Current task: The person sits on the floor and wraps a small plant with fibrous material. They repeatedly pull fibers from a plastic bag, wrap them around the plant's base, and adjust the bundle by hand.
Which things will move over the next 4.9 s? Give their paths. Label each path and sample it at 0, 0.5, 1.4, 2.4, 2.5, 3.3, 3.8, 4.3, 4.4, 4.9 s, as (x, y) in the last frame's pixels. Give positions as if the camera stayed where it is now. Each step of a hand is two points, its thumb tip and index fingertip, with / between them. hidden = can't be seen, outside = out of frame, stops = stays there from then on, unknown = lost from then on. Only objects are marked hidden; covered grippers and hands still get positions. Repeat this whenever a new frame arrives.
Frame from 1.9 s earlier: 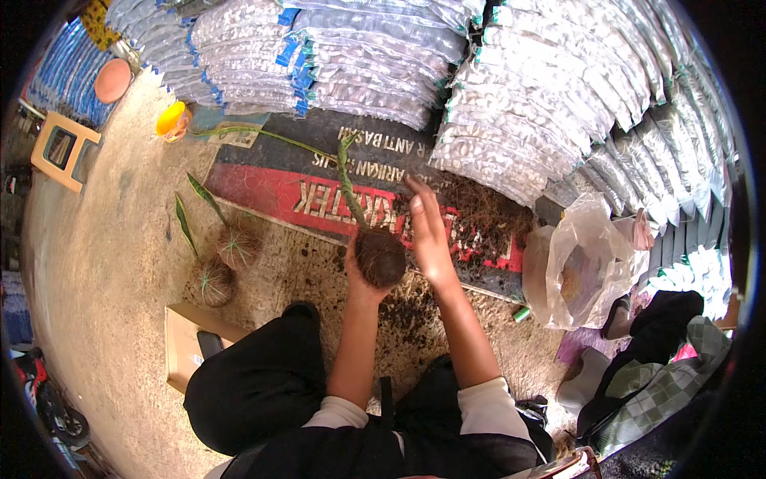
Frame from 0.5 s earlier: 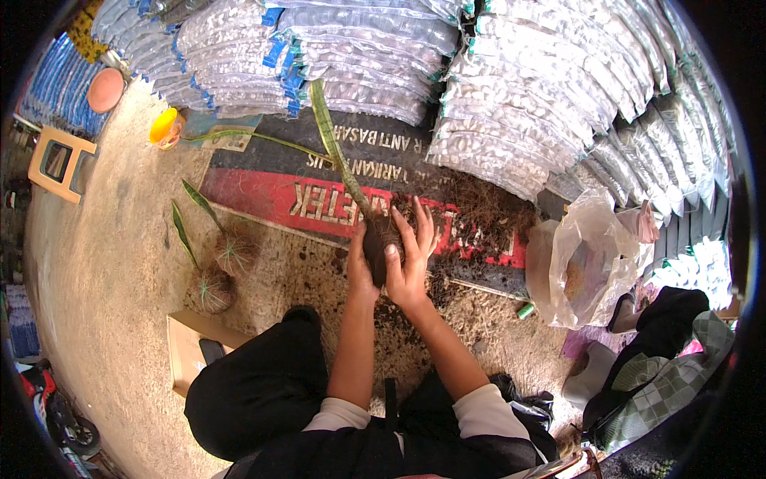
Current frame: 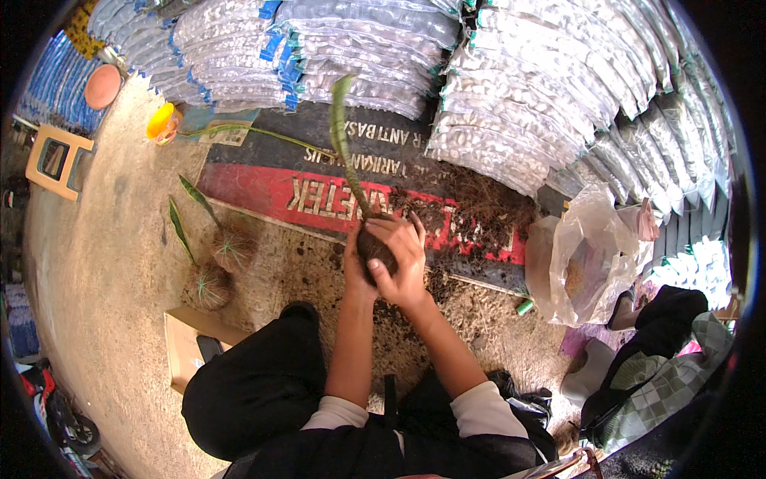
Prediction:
snake plant with soil root ball: (376, 248) (380, 240) (381, 233) (374, 242) (375, 242) (377, 204) (434, 189) (407, 208) (412, 209) (416, 202)
left hand: (352, 224)/(377, 215) (346, 226)/(372, 210) (339, 224)/(366, 212) (339, 226)/(364, 215) (342, 225)/(366, 216) (337, 175)/(363, 162) (399, 149)/(436, 153) (377, 172)/(401, 175) (392, 179)/(409, 180) (396, 171)/(402, 166)
right hand: (367, 260)/(373, 225) (441, 225)/(410, 197) (386, 232)/(390, 205) (376, 264)/(373, 225) (378, 265)/(374, 227) (385, 256)/(375, 162) (429, 245)/(431, 153) (412, 208)/(439, 161) (432, 188)/(442, 155) (398, 228)/(431, 160)

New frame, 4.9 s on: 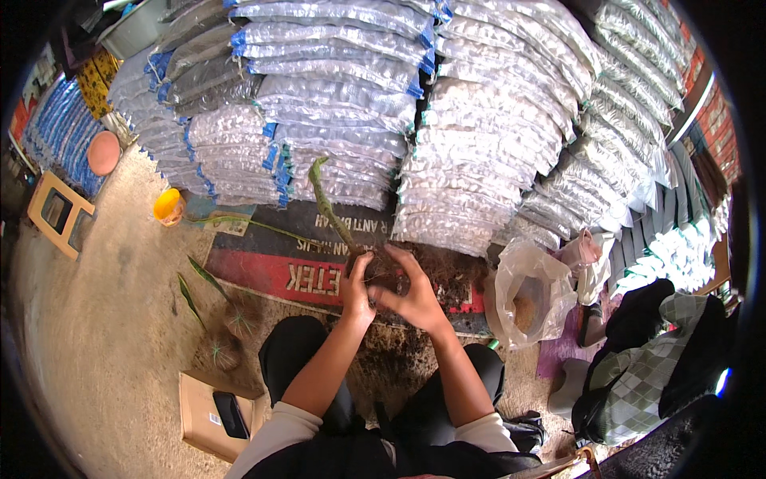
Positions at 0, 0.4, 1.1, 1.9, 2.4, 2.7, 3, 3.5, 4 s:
left hand: (368, 256)/(372, 252) (349, 255)/(365, 251) (378, 270)/(383, 266) (345, 262)/(371, 255) (367, 265)/(381, 260) (356, 260)/(382, 257) (351, 255)/(376, 249) (341, 252)/(365, 246) (352, 257)/(366, 251)
right hand: (373, 291)/(389, 246) (370, 293)/(380, 259) (384, 277)/(389, 249) (381, 278)/(399, 251) (370, 290)/(398, 253) (417, 264)/(415, 241) (375, 277)/(397, 247) (362, 302)/(373, 254) (366, 286)/(379, 244)

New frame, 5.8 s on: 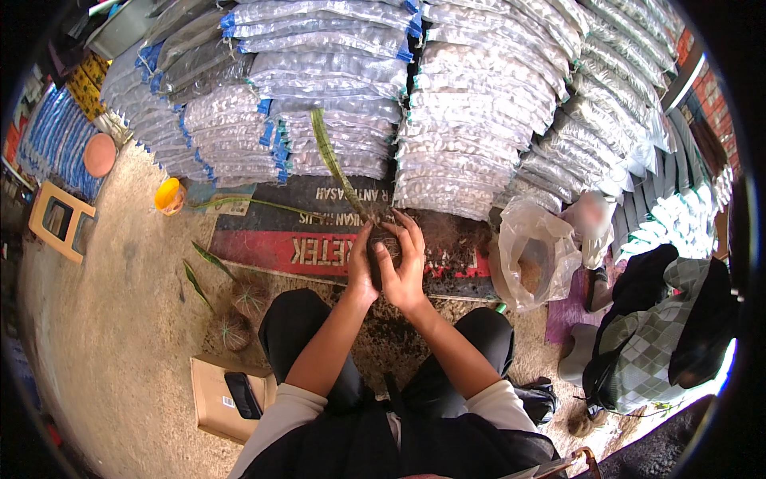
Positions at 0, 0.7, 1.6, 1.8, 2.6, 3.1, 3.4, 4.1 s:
snake plant with soil root ball: (382, 248) (384, 248) (380, 238) (379, 243) (382, 242) (379, 248) (386, 251) (417, 257)
left hand: (361, 226)/(381, 222) (362, 230)/(381, 224) (357, 221)/(378, 214) (351, 219)/(382, 216) (365, 224)/(388, 219) (369, 228)/(390, 222) (369, 228)/(394, 223) (393, 232)/(416, 233)
right hand: (378, 246)/(387, 223) (372, 253)/(387, 224) (375, 244)/(393, 209) (393, 233)/(397, 202) (393, 227)/(398, 203) (392, 226)/(392, 209) (401, 217)/(403, 200) (520, 239)/(525, 234)

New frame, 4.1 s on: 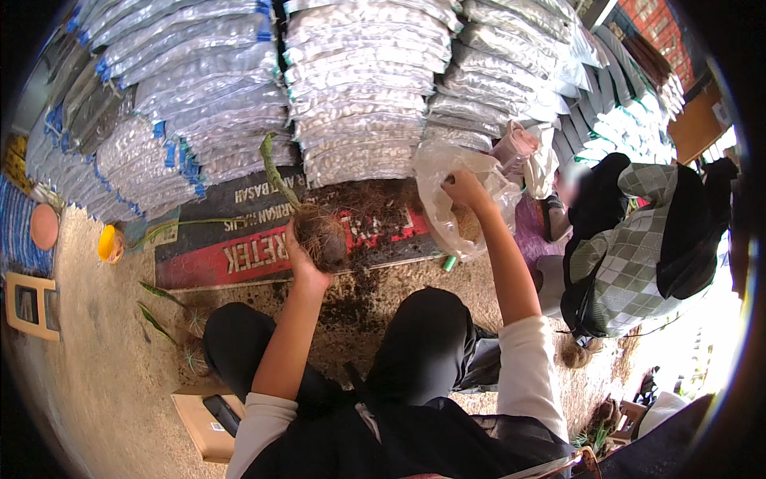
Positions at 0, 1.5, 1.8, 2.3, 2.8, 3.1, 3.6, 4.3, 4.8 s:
snake plant with soil root ball: (321, 237) (332, 245) (342, 244) (338, 243) (323, 265) (322, 267) (319, 261) (333, 253) (333, 253)
translucent plastic bag: (464, 199) (450, 201) (459, 203) (470, 191) (442, 217) (442, 220) (441, 203) (460, 199) (460, 199)
large bundle of coconut fiber: (466, 222) (449, 216) (456, 220) (471, 193) (433, 211) (435, 213) (457, 200) (393, 202) (406, 204)
left hand: (288, 220)/(312, 213) (306, 226)/(328, 222) (317, 225)/(339, 220) (311, 223)/(333, 221) (321, 257)/(309, 263) (340, 268)/(303, 266) (333, 258)/(298, 250) (373, 224)/(353, 206) (388, 236)/(370, 208)
right hand: (434, 185)/(440, 178) (442, 217)/(445, 201) (452, 223)/(456, 213) (482, 180)/(488, 171) (451, 219)/(456, 213) (451, 224)/(456, 221) (473, 212)/(479, 208) (405, 262)/(403, 231) (414, 233)/(431, 195)

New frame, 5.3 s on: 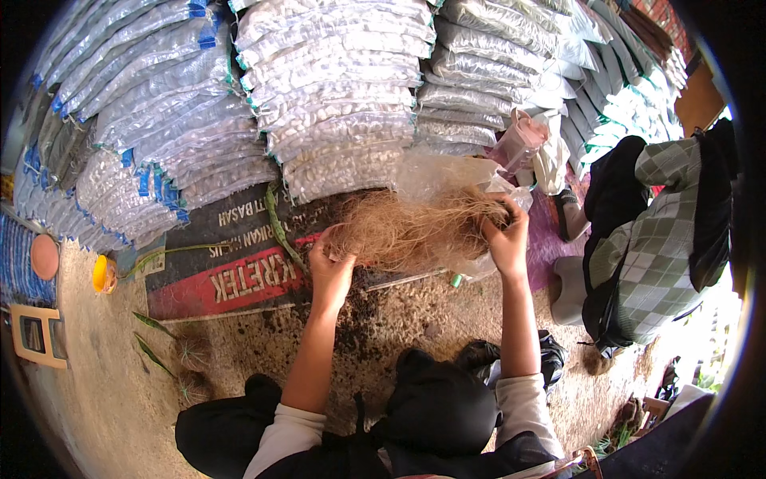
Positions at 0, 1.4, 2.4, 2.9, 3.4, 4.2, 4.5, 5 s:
translucent plastic bag: (464, 213) (483, 223) (485, 200) stops
large bundle of coconut fiber: (395, 230) (205, 238) (320, 225) (327, 233) (327, 234) (308, 233) (302, 262) (285, 270)
left hand: (358, 241)/(348, 225) (206, 250)/(199, 254) (320, 243)/(303, 232) (322, 244)/(300, 237) (302, 247)/(298, 244) (223, 265)/(249, 246) (271, 264)/(300, 242) (258, 271)/(286, 247)
right hand: (481, 219)/(482, 200) (487, 216)/(485, 199) (342, 226)/(345, 205) (361, 236)/(358, 206) (361, 229)/(361, 209) (361, 212)/(357, 200) (324, 252)/(328, 225) (364, 207)/(363, 177)

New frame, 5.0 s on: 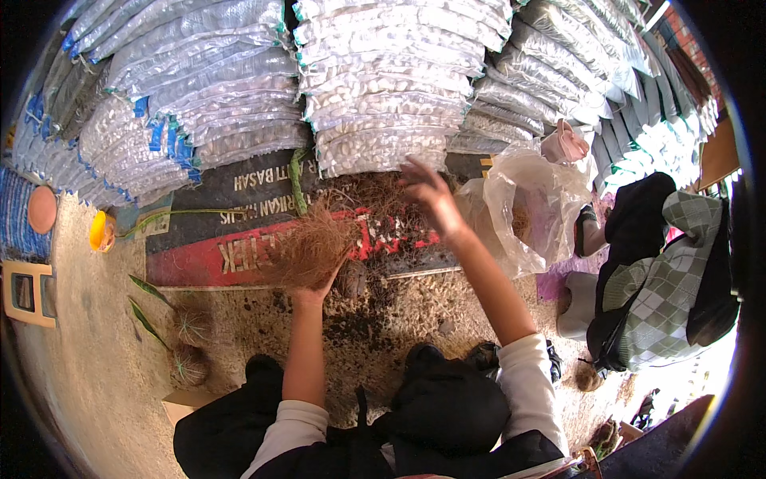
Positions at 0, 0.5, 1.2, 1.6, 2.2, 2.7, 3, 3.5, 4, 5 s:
large bundle of coconut fiber: (311, 248) (311, 250) (289, 249) (287, 251) (290, 248) (288, 250) (289, 255) (291, 251) (290, 251) (296, 251)
small tuft of fiber scraps: (440, 187) (441, 192) (411, 163) (394, 191) (432, 146) (386, 180) (378, 188) (419, 161) (443, 180) (456, 156)
left hand: (281, 246)/(315, 222) (272, 247)/(311, 221) (261, 250)/(283, 226) (260, 259)/(284, 228) (260, 252)/(285, 227) (263, 248)/(285, 225) (261, 256)/(285, 229) (265, 255)/(289, 231) (266, 252)/(290, 230) (264, 251)/(298, 227)
right hand: (409, 194)/(410, 162) (440, 213)/(430, 198) (405, 159)/(403, 152) (389, 214)/(377, 199) (421, 146)/(421, 134) (383, 186)/(379, 177) (379, 203)/(372, 189) (413, 159)/(412, 154) (439, 183)/(455, 157) (450, 156)/(448, 147)

